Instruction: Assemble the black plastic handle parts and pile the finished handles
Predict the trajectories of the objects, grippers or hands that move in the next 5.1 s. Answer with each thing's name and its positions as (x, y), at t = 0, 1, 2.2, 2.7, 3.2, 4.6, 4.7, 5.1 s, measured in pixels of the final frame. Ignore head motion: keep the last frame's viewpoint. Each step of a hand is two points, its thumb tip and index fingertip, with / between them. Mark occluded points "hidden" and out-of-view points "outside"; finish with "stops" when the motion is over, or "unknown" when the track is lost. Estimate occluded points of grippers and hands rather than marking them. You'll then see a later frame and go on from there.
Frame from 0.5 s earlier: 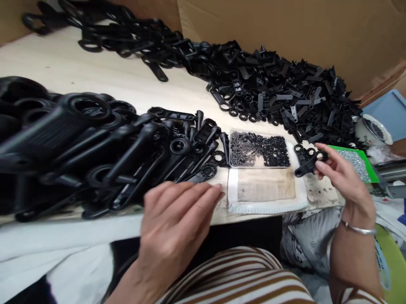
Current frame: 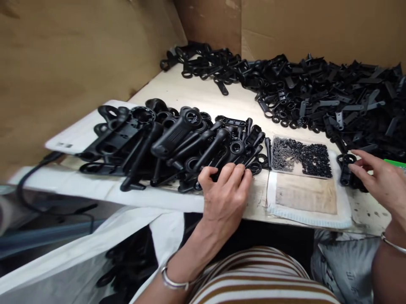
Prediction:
black plastic handle with ring end: (246, 171) (287, 202) stops
tiny metal spring: hidden hidden hidden (305, 170) (305, 180) (301, 194) (298, 198) hidden
left hand: (246, 175)/(250, 173) (289, 169)/(289, 175) (301, 161)/(305, 163) (302, 174)/(306, 171) (308, 186)/(305, 179) (282, 203)/(290, 195) (277, 204)/(286, 202) (279, 204)/(288, 200)
right hand: (350, 166)/(348, 153) (300, 162)/(296, 167) (312, 164)/(307, 160) (318, 162)/(314, 165) (310, 184)/(310, 179) (305, 197)/(301, 201) (303, 202)/(299, 205) (301, 207)/(295, 208)

